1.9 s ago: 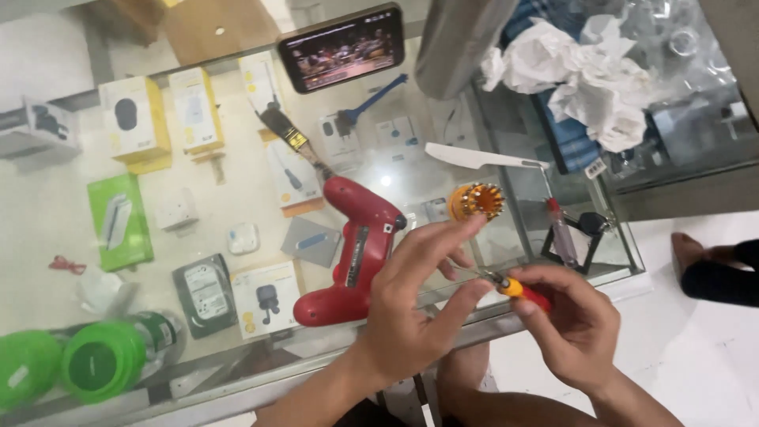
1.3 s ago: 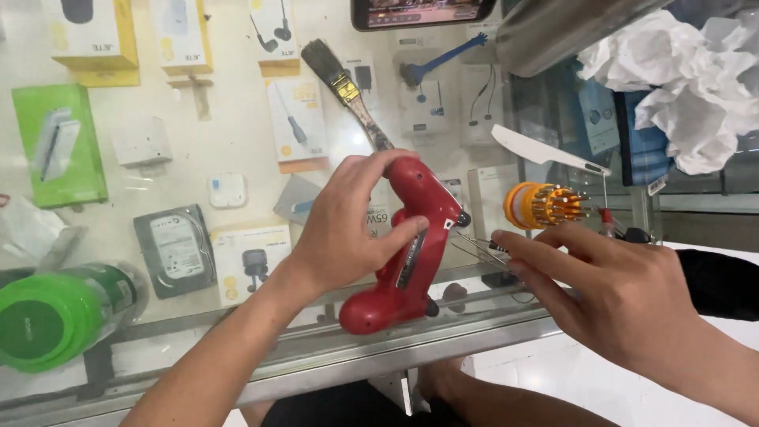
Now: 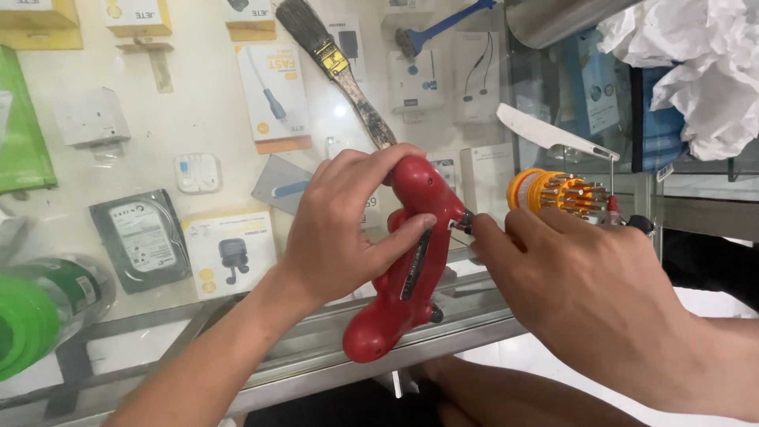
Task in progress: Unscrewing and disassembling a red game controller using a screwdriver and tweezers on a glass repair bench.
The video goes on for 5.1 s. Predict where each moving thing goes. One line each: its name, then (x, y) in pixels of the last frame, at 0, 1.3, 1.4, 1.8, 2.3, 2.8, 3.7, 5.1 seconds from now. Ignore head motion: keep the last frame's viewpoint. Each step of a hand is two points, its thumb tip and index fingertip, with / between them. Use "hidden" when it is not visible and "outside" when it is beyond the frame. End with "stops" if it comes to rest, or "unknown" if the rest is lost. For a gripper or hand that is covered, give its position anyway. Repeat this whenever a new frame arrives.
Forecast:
red game controller: (412, 259) (402, 260) (400, 259) (400, 258) (402, 257) (490, 189) stops
red and yellow screwdriver: hidden hidden hidden hidden (525, 231) (552, 337) (616, 232) (616, 231)
orange screwdriver bit holder: (551, 196) (551, 196) (551, 196) (551, 196) (551, 196) (551, 196) (561, 201) (570, 208)
small metal screwdriver bit: (460, 227) (450, 226) (449, 227) (448, 226) (453, 227) (510, 325) hidden hidden
left hand: (434, 217)/(420, 158) (429, 215)/(411, 162) (430, 215)/(409, 162) (427, 212)/(406, 156) (429, 214)/(406, 152) (524, 353)/(502, 308) (595, 193)/(625, 189) (555, 197)/(580, 211)
right hand: (544, 242)/(521, 256) (496, 226)/(488, 229) (484, 218)/(489, 229) (484, 225)/(474, 221) (493, 205)/(482, 222) (524, 338)/(527, 313) (555, 230)/(599, 177) (566, 229)/(605, 185)

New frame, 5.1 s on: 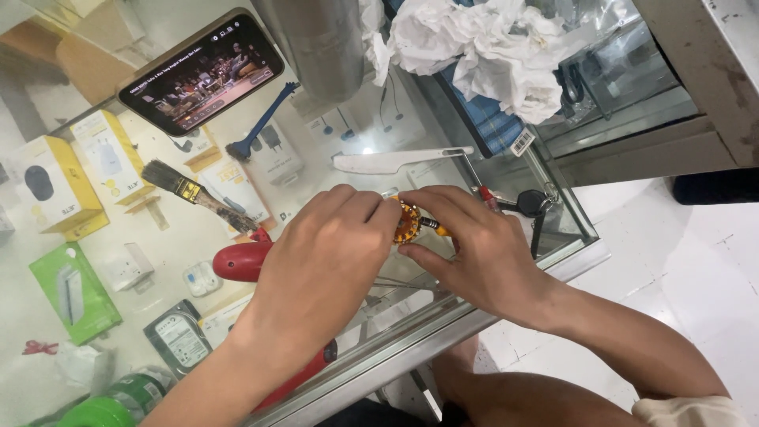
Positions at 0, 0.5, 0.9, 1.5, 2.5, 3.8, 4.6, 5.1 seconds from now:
red game controller: (247, 261) (247, 261) (247, 261) (247, 261) (247, 261) (247, 261) (266, 318) (268, 319)
red and yellow screwdriver: (444, 230) (448, 229) (437, 224) (461, 265) (456, 255) (408, 322) (338, 278) (320, 278)
orange screwdriver bit holder: (404, 222) (402, 223) (395, 224) (415, 293) (428, 271) (400, 206) stops
small metal screwdriver bit: hidden hidden hidden hidden hidden (351, 330) (288, 287) (283, 282)
left hand: (350, 230)/(376, 233) (342, 232)/(388, 210) (377, 215)/(380, 217) (387, 268)/(404, 261) (392, 259)/(390, 272) (301, 346)/(318, 341) (247, 288)/(223, 225) (249, 280)/(239, 243)
right hand: (403, 244)/(406, 197) (405, 248)/(411, 193) (397, 242)/(397, 197) (422, 329)/(400, 247) (410, 285)/(406, 251) (395, 340)/(386, 311) (313, 288)/(299, 283) (305, 282)/(293, 282)

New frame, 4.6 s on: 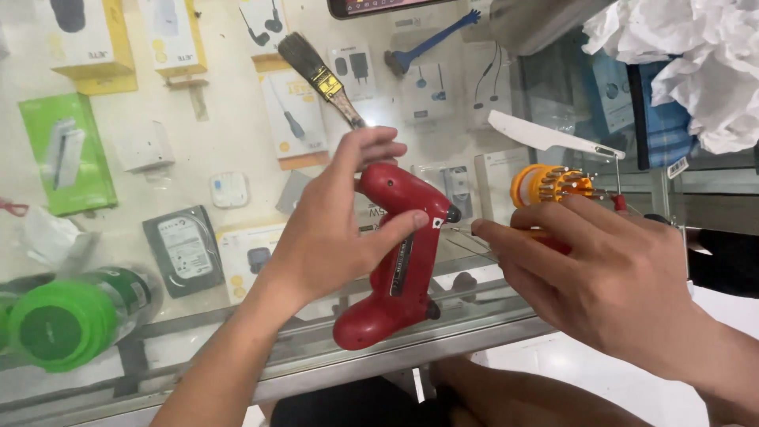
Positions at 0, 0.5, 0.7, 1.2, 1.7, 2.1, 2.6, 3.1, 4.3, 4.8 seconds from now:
red game controller: (403, 255) (395, 256) (396, 256) (395, 261) (394, 266) (397, 259) (402, 262) (408, 261) (424, 283) (424, 283)
red and yellow screwdriver: (543, 238) (504, 232) (481, 234) (478, 232) (490, 235) (502, 243) hidden hidden (503, 288) (550, 340)
small metal screwdriver bit: (461, 230) (441, 224) (434, 222) (438, 222) (424, 225) (425, 223) (434, 221) (443, 220) (474, 274) (541, 273)
left hand: (429, 217)/(396, 138) (416, 209)/(408, 164) (415, 209)/(407, 171) (415, 212)/(396, 175) (409, 211)/(389, 178) (408, 210)/(386, 179) (414, 210)/(387, 180) (416, 210)/(389, 183) (471, 294)/(477, 248) (526, 272)/(533, 267)
right hand: (495, 241)/(483, 230) (471, 231)/(461, 227) (495, 212)/(462, 231) (503, 211)/(495, 248) (448, 207)/(458, 224) (458, 229)/(442, 213) (467, 215)/(478, 217) (512, 217)/(503, 245) (478, 285)/(492, 263) (522, 340)/(531, 323)

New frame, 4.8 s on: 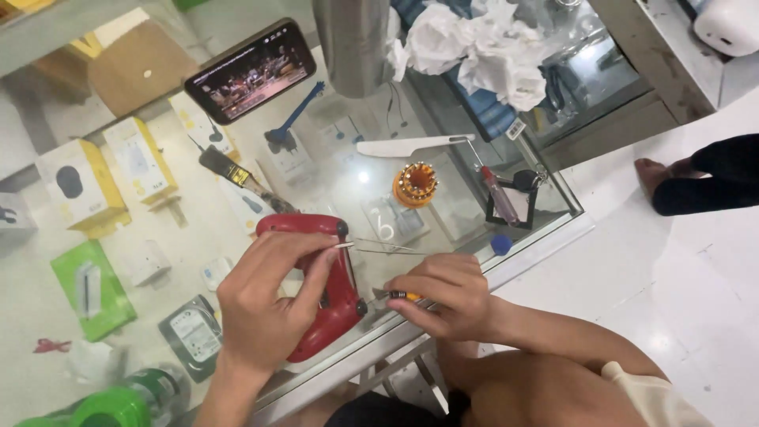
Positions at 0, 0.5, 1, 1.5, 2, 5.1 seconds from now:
red and yellow screwdriver: (407, 295) (424, 304) (426, 305) (644, 197) (641, 193) (455, 168)
left hand: (332, 248)/(333, 243) (408, 161)/(416, 173) (400, 164)/(419, 175) (473, 198)/(484, 144) (474, 196)/(511, 176) unknown
right hand: (383, 302)/(390, 287) (407, 311)/(410, 292) (409, 311)/(412, 294) (645, 196)/(669, 179) (649, 199)/(660, 181) outside

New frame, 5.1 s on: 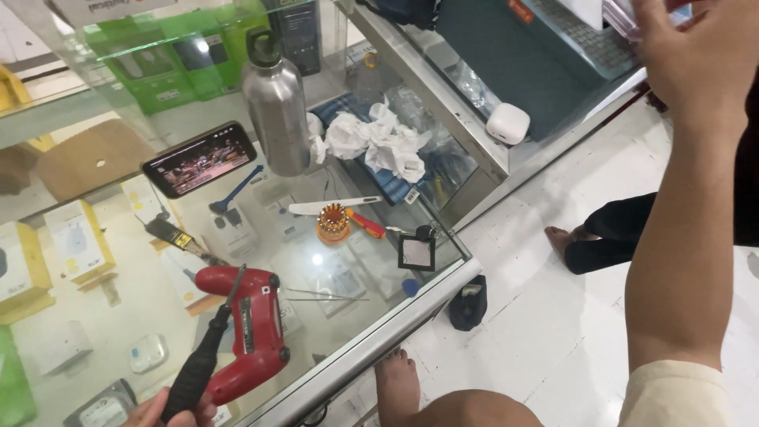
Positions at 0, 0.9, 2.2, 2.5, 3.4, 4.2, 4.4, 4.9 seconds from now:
red game controller: (251, 330) (251, 330) (248, 328) (248, 329) (258, 344) (252, 347) stops
black screwdriver: hidden (325, 283) (301, 277) (298, 277) (290, 293) (269, 298) (274, 296) (288, 292)
right hand: outside (325, 297)/(314, 303) (299, 284)/(290, 268) (294, 282)/(291, 270) (321, 296)/(301, 294) (310, 288)/(296, 294) (296, 302)/(300, 310) (281, 295)/(293, 299)

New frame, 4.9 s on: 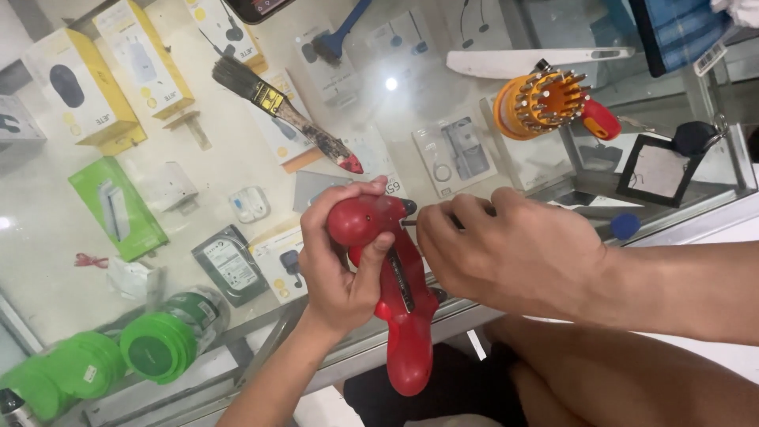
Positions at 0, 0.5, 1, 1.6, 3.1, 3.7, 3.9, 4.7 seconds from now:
red game controller: (397, 288) (394, 288) (392, 283) (395, 281) (400, 275) stops
black screwdriver: (457, 221) (481, 209) (484, 207) (521, 189) (540, 185) (486, 197) (416, 222) (446, 217)
right hand: (448, 227)/(462, 232) (449, 219)/(449, 220) (420, 221)/(441, 222) (432, 216)/(453, 237) (439, 210)/(462, 238) (462, 199)/(479, 233) (466, 215)/(478, 236) (477, 209)/(479, 228)

